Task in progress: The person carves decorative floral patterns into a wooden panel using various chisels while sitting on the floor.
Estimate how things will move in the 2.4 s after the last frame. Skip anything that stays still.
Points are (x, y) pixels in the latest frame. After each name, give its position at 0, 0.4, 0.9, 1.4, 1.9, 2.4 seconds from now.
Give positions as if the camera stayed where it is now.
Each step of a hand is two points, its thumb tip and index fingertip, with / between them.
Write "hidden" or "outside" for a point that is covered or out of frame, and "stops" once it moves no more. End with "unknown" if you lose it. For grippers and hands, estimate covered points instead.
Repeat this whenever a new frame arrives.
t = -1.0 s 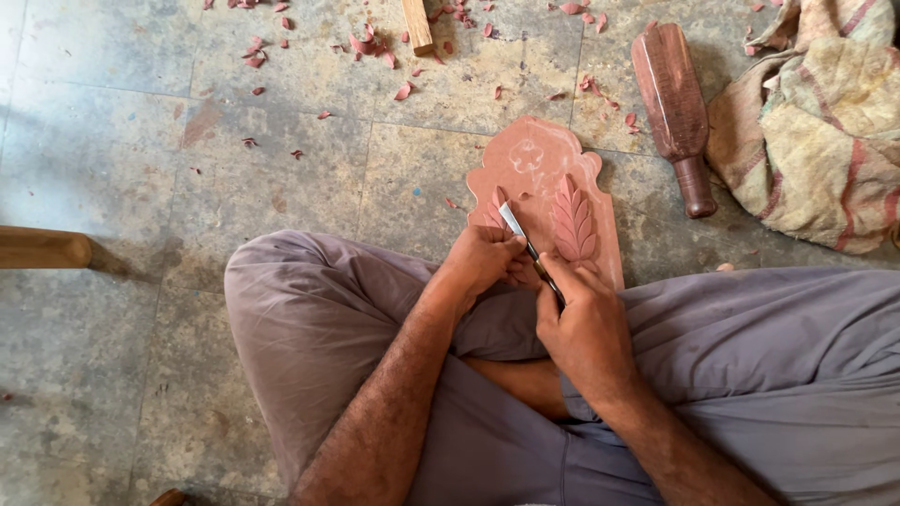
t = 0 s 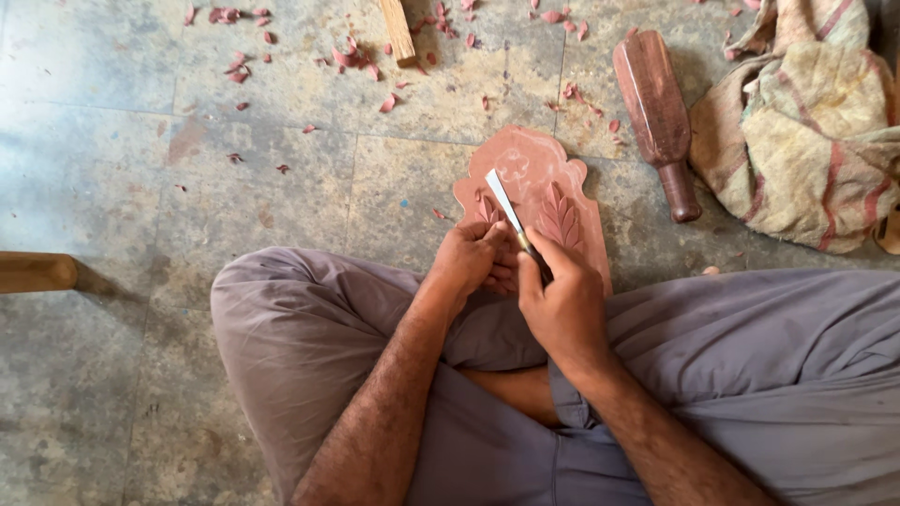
right hand: (526, 255)/(532, 231) (529, 282)/(528, 253) (529, 263)/(532, 237) (529, 277)/(530, 250) (531, 270)/(529, 245) (524, 262)/(526, 236)

